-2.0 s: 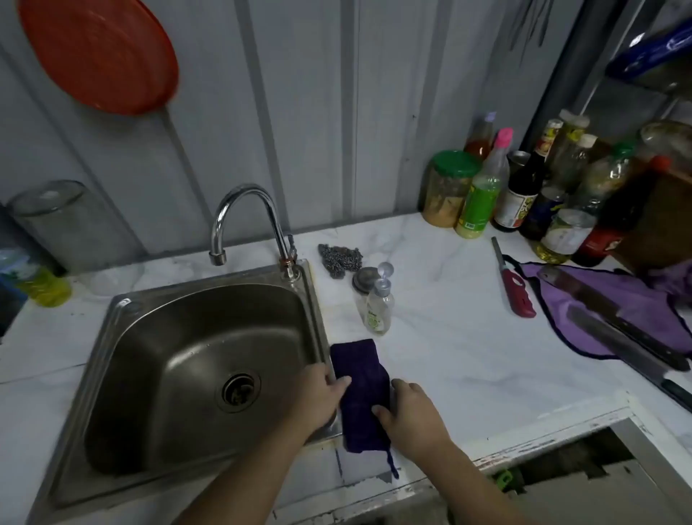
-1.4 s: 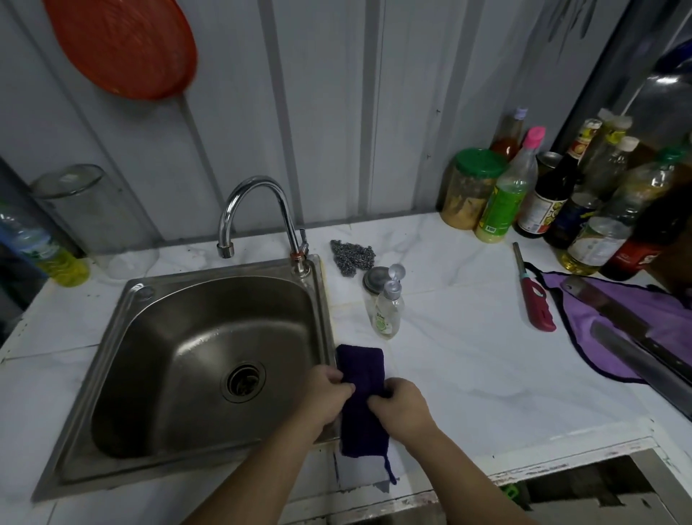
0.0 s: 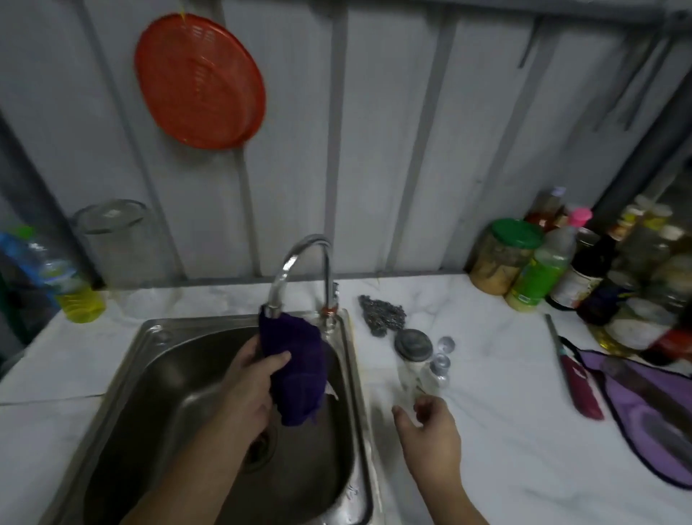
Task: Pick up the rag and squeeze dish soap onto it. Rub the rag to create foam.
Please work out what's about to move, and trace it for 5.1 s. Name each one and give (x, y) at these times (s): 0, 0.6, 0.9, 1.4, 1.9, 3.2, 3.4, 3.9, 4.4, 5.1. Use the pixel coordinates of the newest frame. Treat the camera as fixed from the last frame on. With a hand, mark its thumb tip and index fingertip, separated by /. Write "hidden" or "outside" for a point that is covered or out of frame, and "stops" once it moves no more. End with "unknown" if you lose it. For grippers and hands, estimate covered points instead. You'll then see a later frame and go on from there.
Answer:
dark purple rag: (295, 366) (286, 360) (287, 360) (291, 367) (286, 368) (287, 366) (286, 367) (286, 370) (289, 373) (275, 390)
small clear dish soap bottle: (430, 381) (426, 377) (416, 356) (317, 312) (293, 312) (300, 306) (325, 307) (405, 380) (405, 395) (399, 397)
left hand: (293, 361)/(279, 330) (282, 350)/(274, 321) (282, 356)/(274, 326) (285, 360)/(280, 334) (279, 359)/(276, 333) (281, 359)/(273, 334) (281, 360)/(275, 337) (284, 364)/(277, 338) (286, 366)/(279, 339) (271, 383)/(279, 346)
right hand: (394, 410)/(413, 407) (415, 377)/(430, 374) (408, 363)/(419, 354) (337, 296)/(322, 294) (311, 286)/(303, 287) (328, 292)/(310, 283) (338, 318)/(329, 294) (392, 385)/(409, 379) (390, 399)/(407, 391) (265, 331)/(282, 316)

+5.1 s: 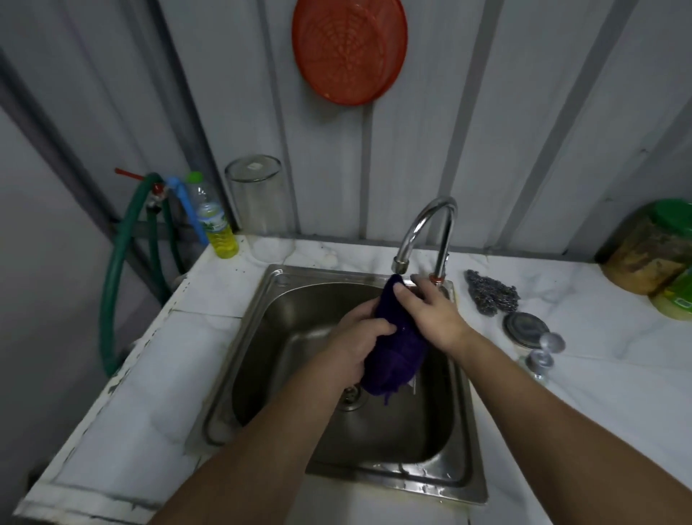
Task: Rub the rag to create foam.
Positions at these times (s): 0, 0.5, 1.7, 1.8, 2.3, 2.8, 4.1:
dark purple rag: (395, 341) (392, 334) (380, 328) (376, 332) (381, 316) (378, 338) (388, 333)
left hand: (393, 334)/(401, 302) (386, 316)/(387, 325) (373, 307)/(379, 322) (381, 316)/(389, 327) (370, 317)/(373, 327) (358, 309)/(380, 329) (382, 302)/(392, 312)
right hand: (394, 285)/(404, 275) (395, 277)/(400, 291) (367, 312)/(369, 338) (385, 297)/(381, 327) (369, 304)/(373, 334) (388, 295)/(385, 310) (408, 287)/(397, 311)

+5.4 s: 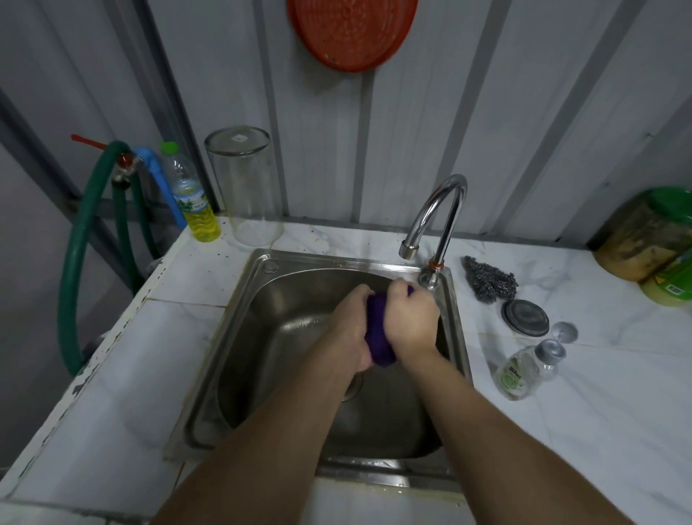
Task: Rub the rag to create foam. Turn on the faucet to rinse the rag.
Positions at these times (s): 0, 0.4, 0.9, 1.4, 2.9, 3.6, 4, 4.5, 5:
dark purple rag: (377, 327) (386, 310) (376, 306) (382, 320) (366, 325) (407, 324) (398, 302) (404, 295) (404, 297)
left hand: (380, 297)/(392, 307) (348, 273)/(362, 288) (372, 284)/(384, 287) (343, 287)/(367, 302) (362, 293)/(386, 308) (401, 315)/(408, 316) (392, 286)/(396, 285) (398, 274)/(404, 271) (398, 275)/(407, 270)
right hand: (400, 283)/(386, 299) (421, 273)/(398, 282) (403, 292)/(384, 294) (400, 286)/(390, 285) (386, 280)/(376, 307) (428, 260)/(421, 275) (463, 264)/(461, 251) (449, 257)/(442, 241) (479, 274)/(462, 246)

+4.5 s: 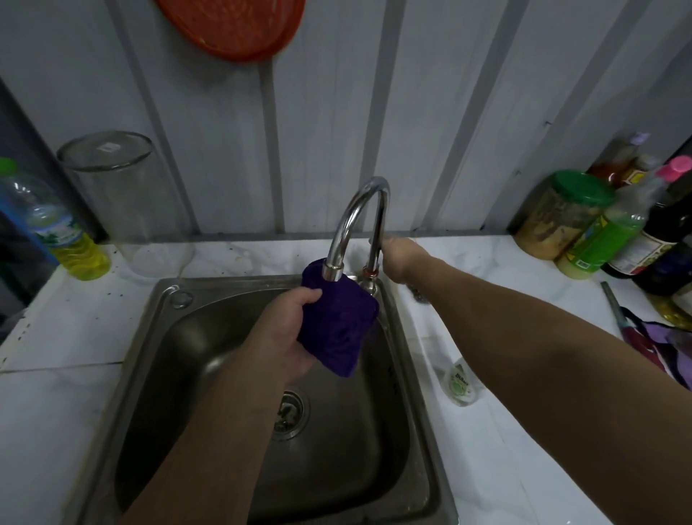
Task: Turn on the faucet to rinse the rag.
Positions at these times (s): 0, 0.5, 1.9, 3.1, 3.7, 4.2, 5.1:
dark purple rag: (337, 318) (337, 322) (325, 354) (326, 322) (328, 321) (325, 318) (328, 335)
left hand: (326, 296)/(334, 290) (326, 298)/(337, 289) (352, 322)/(350, 329) (336, 330)/(329, 333) (300, 296)/(326, 328) (292, 293)/(296, 301) (359, 381)/(348, 366)
right hand: (383, 263)/(374, 246) (414, 276)/(394, 249) (310, 297)/(317, 285) (318, 277)/(318, 274) (333, 273)/(342, 271) (338, 290)/(334, 297) (306, 302)/(309, 295)

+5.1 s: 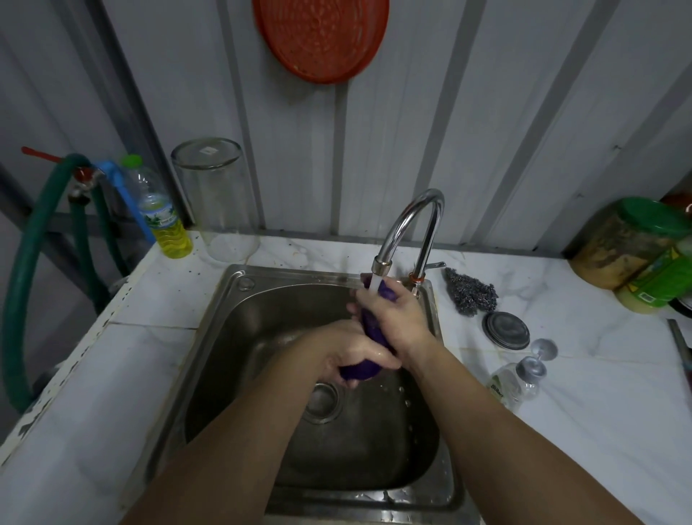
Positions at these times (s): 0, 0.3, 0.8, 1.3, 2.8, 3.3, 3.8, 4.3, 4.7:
dark purple rag: (373, 328) (365, 302) (369, 322) (359, 325) (381, 315) (373, 327) (372, 316) (380, 300) (366, 319)
left hand: (397, 372)/(388, 360) (390, 338)/(374, 301) (364, 321)/(359, 313) (362, 318)/(357, 311) (395, 340)/(387, 325) (349, 284)/(368, 308) (343, 284)/(348, 287) (368, 292)/(380, 302) (353, 281)/(362, 291)
right hand: (356, 295)/(360, 290) (362, 269)/(361, 281) (384, 288)/(382, 288) (365, 302)/(367, 300) (393, 269)/(377, 271) (363, 296)/(367, 305) (389, 289)/(381, 291) (363, 283)/(361, 302) (381, 290)/(370, 305)

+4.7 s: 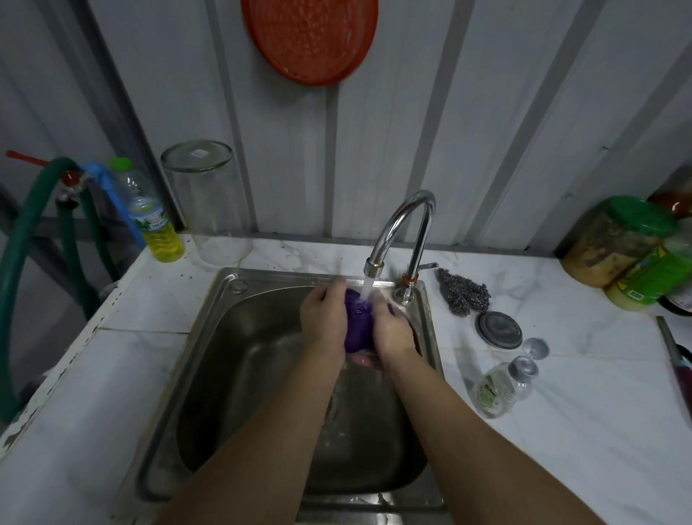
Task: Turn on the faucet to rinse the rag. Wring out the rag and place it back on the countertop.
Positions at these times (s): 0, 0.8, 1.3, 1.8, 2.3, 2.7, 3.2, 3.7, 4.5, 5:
dark purple rag: (359, 322) (364, 319) (373, 327) (363, 320) (359, 328) (357, 341) (357, 349) (358, 342) (354, 355) (358, 336)
left hand: (345, 283)/(354, 293) (353, 291)/(368, 294) (378, 314)/(374, 313) (366, 308)/(370, 304) (359, 314)/(362, 310) (363, 309)/(381, 327) (381, 376)/(370, 370) (370, 368)/(355, 367) (376, 384)/(369, 379) (376, 360)/(349, 353)
right hand: (374, 292)/(363, 307) (370, 292)/(361, 295) (431, 275)/(409, 278) (447, 244)/(434, 263) (440, 232)/(417, 251) (369, 292)/(347, 300) (344, 308)/(345, 314) (343, 301)/(344, 315) (336, 306)/(335, 308) (379, 288)/(375, 293)

